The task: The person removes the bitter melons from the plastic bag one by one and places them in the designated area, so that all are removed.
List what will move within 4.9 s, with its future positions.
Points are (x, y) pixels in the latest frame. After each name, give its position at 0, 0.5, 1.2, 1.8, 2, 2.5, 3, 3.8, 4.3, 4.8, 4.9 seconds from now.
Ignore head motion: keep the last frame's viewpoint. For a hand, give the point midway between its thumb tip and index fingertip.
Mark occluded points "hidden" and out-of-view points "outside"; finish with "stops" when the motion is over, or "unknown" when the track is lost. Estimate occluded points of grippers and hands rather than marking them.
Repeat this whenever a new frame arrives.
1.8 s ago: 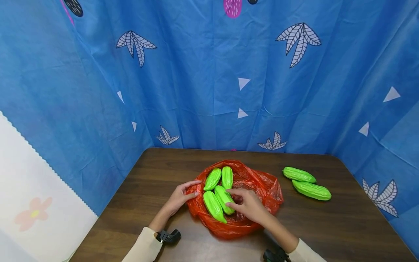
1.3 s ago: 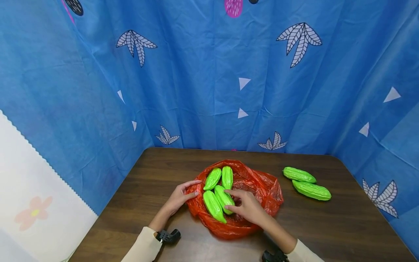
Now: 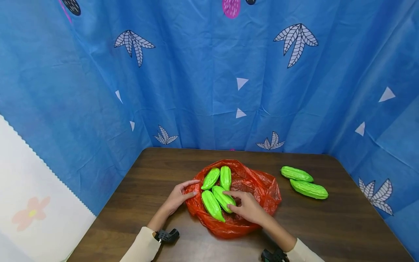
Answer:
green bitter melon: (223, 199) (224, 199) (225, 198) (227, 196) (228, 194) (231, 190) (235, 185) (258, 183) (275, 182) (287, 185) (289, 186)
right hand: (224, 201) (224, 201) (225, 200) (229, 196) (230, 195) (235, 191) (240, 185) (265, 184) (282, 183) (296, 186) (297, 187)

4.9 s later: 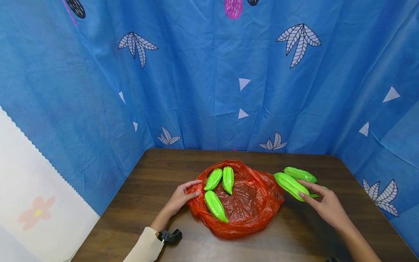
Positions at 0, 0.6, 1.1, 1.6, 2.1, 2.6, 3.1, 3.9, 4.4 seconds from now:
green bitter melon: (292, 186) (298, 192) (297, 193) stops
right hand: (301, 188) (306, 193) (304, 194) (303, 196) (302, 197) (302, 197) (303, 198) stops

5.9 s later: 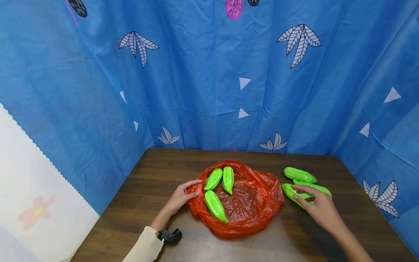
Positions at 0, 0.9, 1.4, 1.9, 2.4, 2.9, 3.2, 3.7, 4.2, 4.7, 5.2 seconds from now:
right hand: (294, 192) (265, 196) (250, 199) (236, 201) (227, 202) (219, 204) (217, 206) stops

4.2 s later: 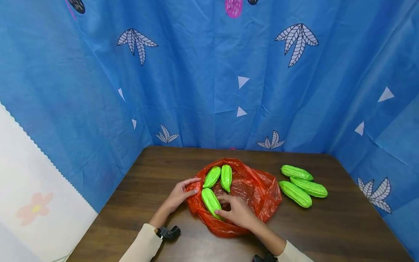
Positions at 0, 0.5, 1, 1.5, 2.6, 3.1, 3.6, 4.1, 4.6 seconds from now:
green bitter melon: (211, 204) (210, 204) (210, 203) (212, 199) (224, 185) (233, 184) (243, 183) (250, 182) (257, 184)
right hand: (213, 207) (213, 207) (213, 206) (216, 201) (228, 187) (237, 186) (249, 186) (257, 185) (264, 186)

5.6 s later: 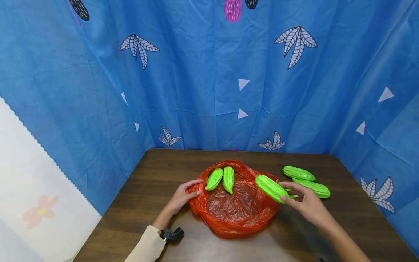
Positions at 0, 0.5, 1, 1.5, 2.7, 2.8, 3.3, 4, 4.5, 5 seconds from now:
green bitter melon: (272, 189) (278, 191) (286, 192) (293, 196) (306, 205) (308, 206) (312, 209) (316, 211) stops
right hand: (280, 191) (287, 192) (296, 194) (302, 198) (318, 207) (319, 208) (323, 211) (328, 214) stops

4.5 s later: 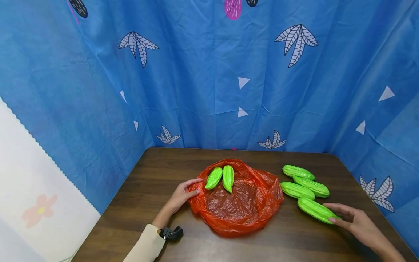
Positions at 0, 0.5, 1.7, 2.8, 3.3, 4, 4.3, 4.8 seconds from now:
right hand: (329, 213) (328, 213) (327, 210) (336, 206) (330, 199) (313, 192) (302, 189) (280, 186)

